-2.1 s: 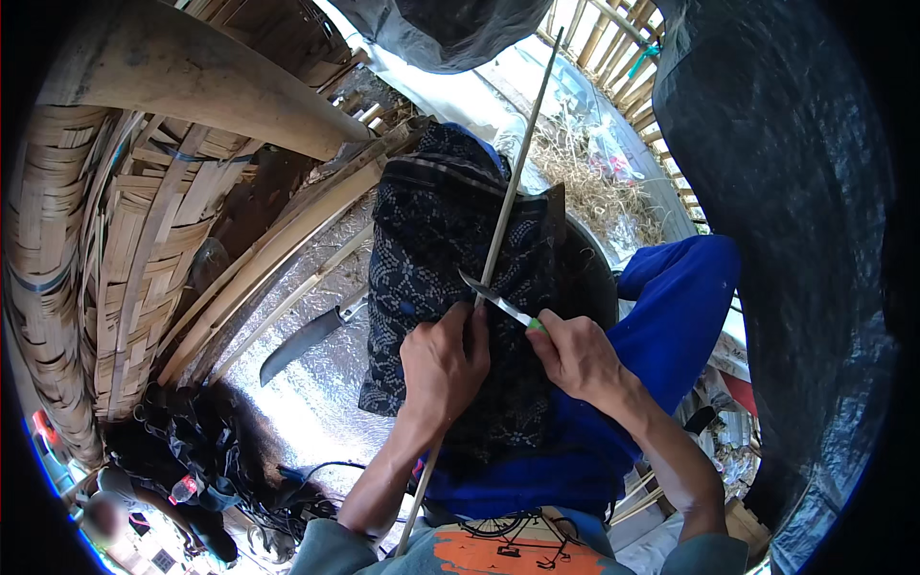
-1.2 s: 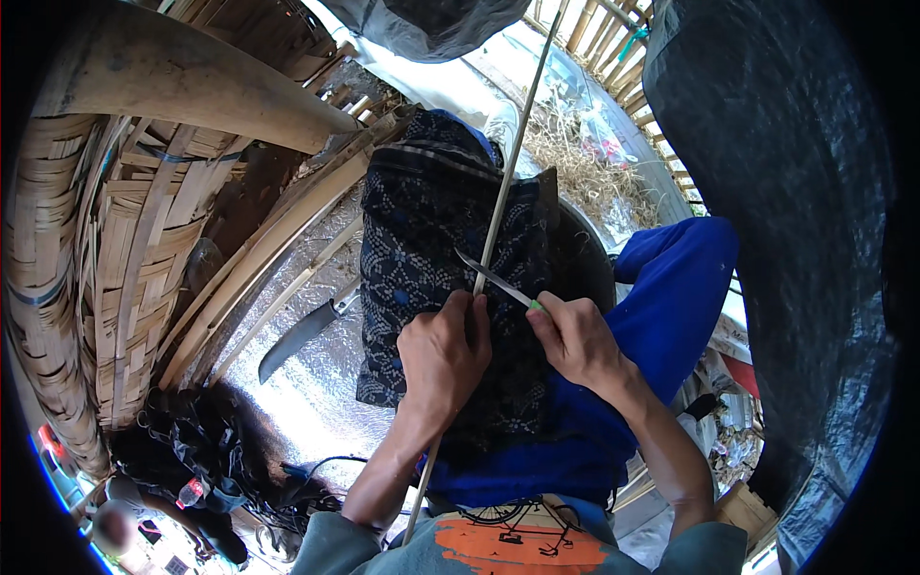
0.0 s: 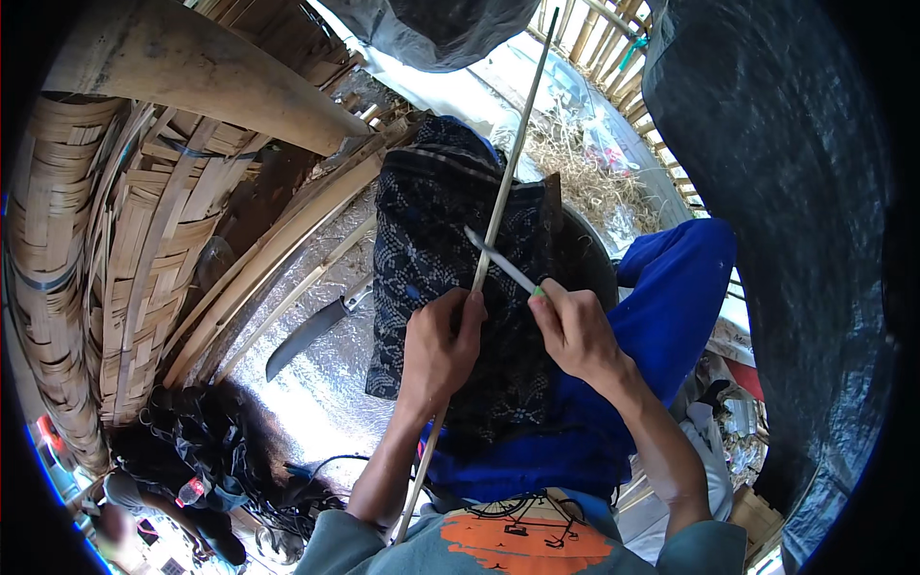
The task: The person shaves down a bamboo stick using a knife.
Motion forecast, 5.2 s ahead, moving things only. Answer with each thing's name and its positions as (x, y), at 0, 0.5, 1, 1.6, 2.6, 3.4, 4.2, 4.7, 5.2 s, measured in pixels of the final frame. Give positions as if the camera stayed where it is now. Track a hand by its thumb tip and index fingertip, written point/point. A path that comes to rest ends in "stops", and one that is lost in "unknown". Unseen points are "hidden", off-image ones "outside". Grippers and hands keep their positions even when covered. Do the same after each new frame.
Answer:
long thin bamboo stick: (480, 275) (466, 275) (474, 276) (471, 280) (475, 282) (454, 280) (457, 286) (462, 282) (458, 278)
small knife with green handle: (523, 282) (495, 288) (514, 295) (497, 292) (498, 258) (484, 285) (534, 240) (491, 292) (481, 287)
left hand: (474, 294)/(474, 313) (462, 298)/(468, 324) (470, 299)/(474, 326) (466, 303)/(465, 320) (469, 316)/(463, 335) (449, 303)/(450, 325) (453, 306)/(460, 332) (456, 311)/(455, 329) (454, 308)/(452, 324)
right hand: (530, 293)/(549, 306) (497, 299)/(525, 308) (519, 306)/(543, 316) (493, 307)/(523, 315) (497, 275)/(523, 287) (485, 299)/(515, 305) (536, 258)/(556, 274) (494, 306)/(523, 309) (484, 301)/(512, 310)

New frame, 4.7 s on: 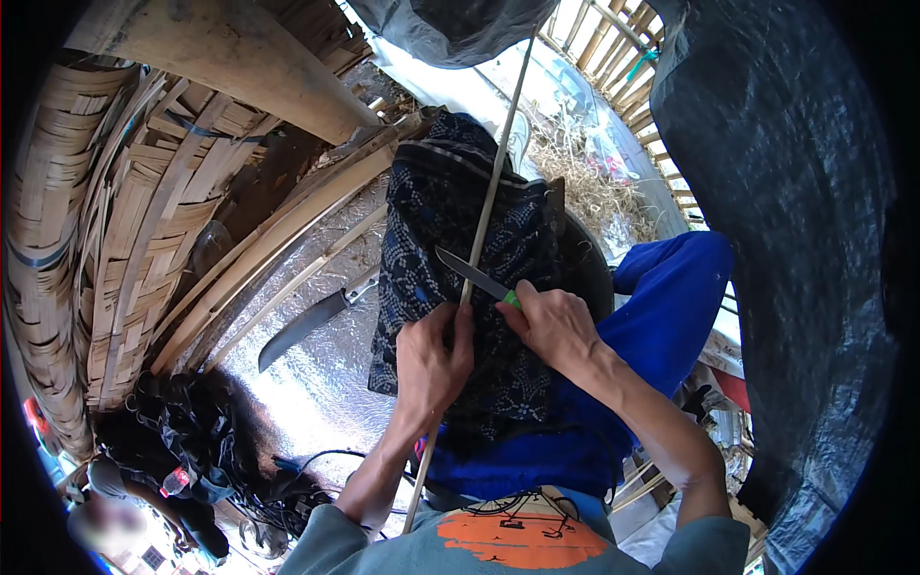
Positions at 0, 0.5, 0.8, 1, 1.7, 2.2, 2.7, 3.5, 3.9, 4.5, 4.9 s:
long thin bamboo stick: (470, 279) (467, 274) (472, 275) (470, 272) (480, 268) (473, 275) (485, 267) (476, 258) (489, 268) (496, 274) (489, 280)
small knife with green handle: (497, 290) (488, 285) (483, 273) (482, 269) (562, 235) (509, 297) (551, 227) (499, 283) (508, 283) (550, 260) (524, 297)
left hand: (463, 308)/(460, 325) (462, 305)/(458, 320) (466, 309)/(461, 323) (461, 314)/(458, 330) (467, 327)/(469, 345) (460, 312)/(456, 337) (472, 329)/(467, 355) (466, 310)/(459, 335) (467, 319)/(464, 343) (475, 332)/(474, 358) (474, 327)/(470, 354)
right hand: (499, 305)/(528, 309) (490, 299)/(516, 310) (486, 288)/(511, 304) (488, 283)/(513, 298) (561, 255)/(570, 273) (508, 315)/(534, 323) (552, 249)/(561, 271) (502, 297)/(525, 307) (508, 298)/(532, 308) (553, 277)/(562, 293) (525, 311)/(550, 318)

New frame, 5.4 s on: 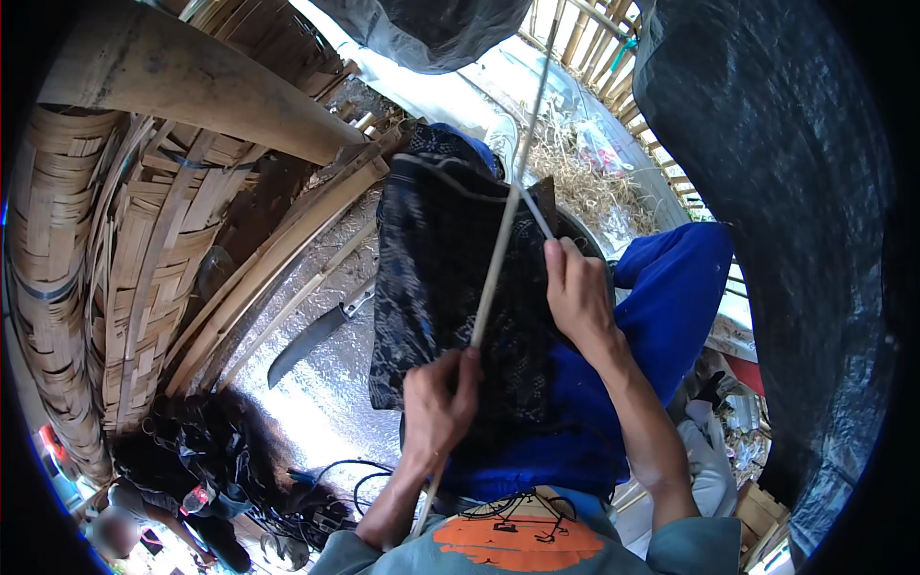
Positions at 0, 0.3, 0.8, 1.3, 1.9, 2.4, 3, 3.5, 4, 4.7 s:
long thin bamboo stick: (492, 280) (467, 268) (476, 270) (475, 275) (474, 280) (487, 281) (485, 280) (485, 277) (478, 281) (491, 278)
small knife with green handle: (545, 230) (559, 234) (539, 149) (522, 287) (496, 295) (527, 291) (499, 300) (537, 282) (506, 300) (505, 265)
left hand: (476, 356)/(475, 378) (448, 324)/(448, 350) (454, 317)/(454, 345) (467, 289)/(462, 308) (473, 304)/(469, 320) (481, 303)/(474, 319) (476, 305)/(471, 320) (478, 302)/(468, 318) (478, 296)/(467, 315) (485, 305)/(474, 322)
right hand: (546, 250)/(555, 267) (552, 241)/(559, 268) (519, 160)/(504, 184) (533, 302)/(548, 310) (500, 307)/(524, 311) (533, 304)/(556, 316) (497, 314)/(524, 322) (548, 290)/(562, 305) (505, 314)/(532, 324) (509, 280)/(528, 294)

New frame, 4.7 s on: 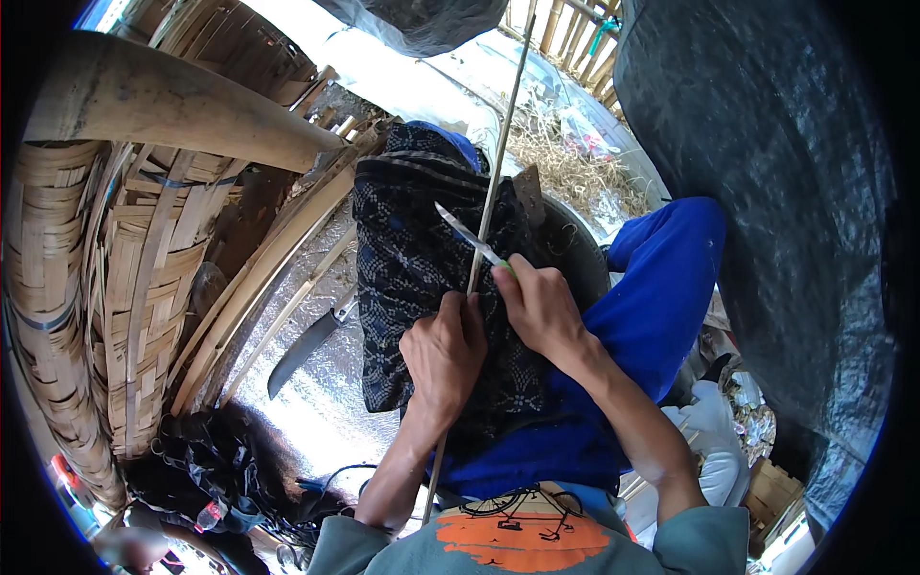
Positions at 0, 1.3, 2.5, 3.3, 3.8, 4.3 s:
long thin bamboo stick: (476, 269) (436, 272) (476, 276) (468, 270) (482, 273) (479, 277)
small knife with green handle: (490, 254) (481, 280) (519, 230) (519, 226) (539, 295) (511, 310)
left hand: (473, 297)/(463, 315) (435, 280)/(450, 309) (468, 316)/(468, 329) (466, 308)/(468, 324) (477, 307)/(468, 320) (478, 308)/(466, 329)
right hand: (495, 270)/(516, 282) (482, 293)/(510, 297) (522, 245)/(541, 253) (525, 245)/(544, 259) (543, 308)/(570, 315) (511, 326)/(541, 332)

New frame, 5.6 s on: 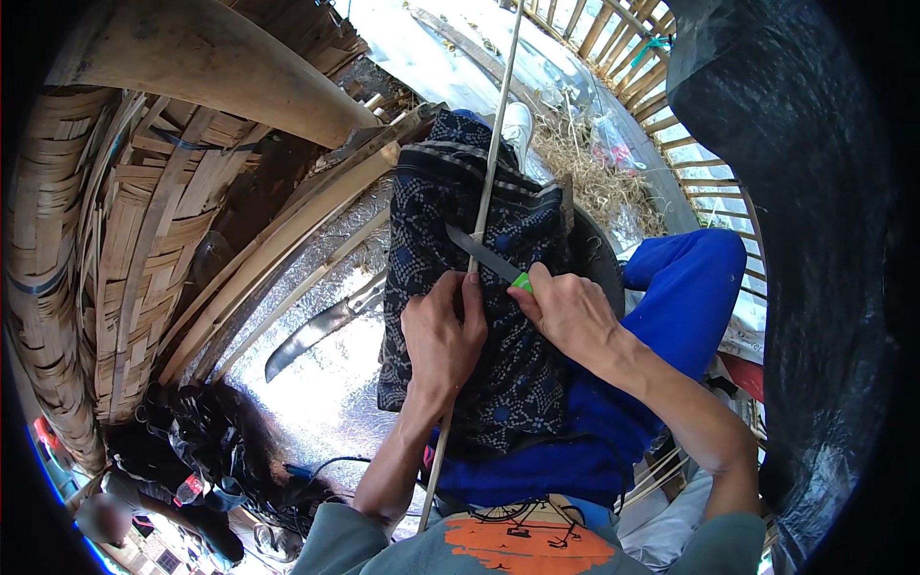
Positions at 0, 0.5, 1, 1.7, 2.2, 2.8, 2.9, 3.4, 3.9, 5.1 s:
long thin bamboo stick: (474, 259) (488, 264) (474, 261) (497, 271) (473, 283) (466, 275) (474, 279) (469, 272) (461, 278) (487, 278)
small knife with green handle: (507, 272) (536, 275) (508, 259) (536, 280) (510, 285) (498, 264) (498, 239) (514, 248) (503, 240) (514, 222)
left hand: (474, 278)/(470, 287) (481, 289)/(479, 301) (467, 284)/(472, 304) (488, 286)/(479, 320) (465, 293)/(464, 339) (457, 290)/(461, 337) (459, 300)/(464, 347) (462, 277)/(461, 325) (451, 296)/(455, 345) (477, 310)/(473, 350)
right hand: (514, 288)/(541, 287) (540, 288)/(567, 293) (507, 275)/(536, 280) (545, 292)/(563, 302) (513, 300)/(538, 305) (497, 276)/(527, 283) (497, 259)/(526, 271) (513, 262)/(537, 274) (506, 252)/(533, 263) (521, 241)/(539, 257)

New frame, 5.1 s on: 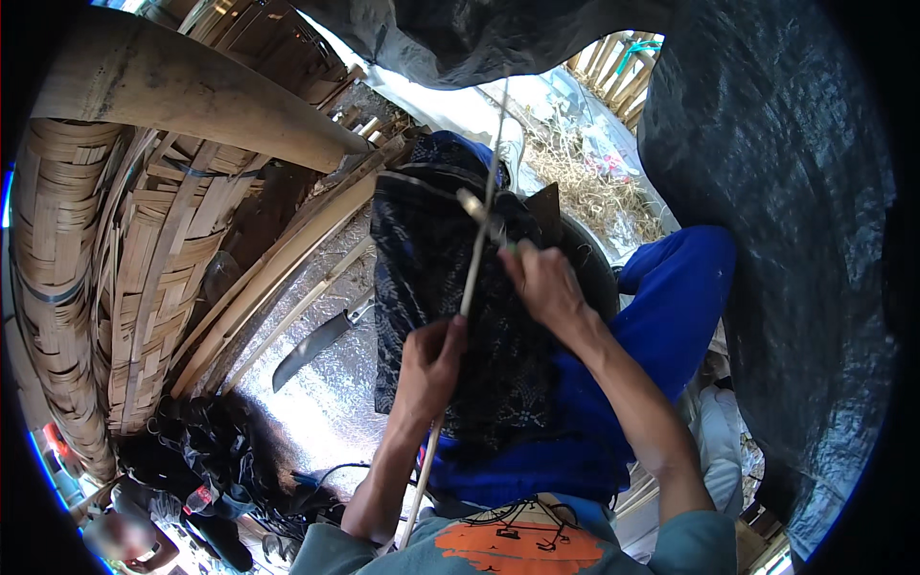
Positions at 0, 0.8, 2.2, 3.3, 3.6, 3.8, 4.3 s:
long thin bamboo stick: (470, 287) (476, 288) (477, 299) (486, 273) (472, 271) (462, 274) (464, 279)
small knife with green handle: (497, 234) (534, 234) (535, 248) (537, 261) (544, 261) (519, 284) (505, 273)
left hand: (460, 317)/(460, 355) (466, 325)/(459, 355) (459, 351)/(446, 384) (470, 321)/(455, 356) (455, 314)/(455, 341) (446, 309)/(452, 345) (452, 319)/(454, 346)
right hand: (504, 252)/(524, 266) (546, 232)/(548, 244) (546, 247)/(552, 271) (556, 255)/(558, 278) (561, 261)/(562, 281) (526, 299)/(538, 288) (510, 286)/(533, 284)

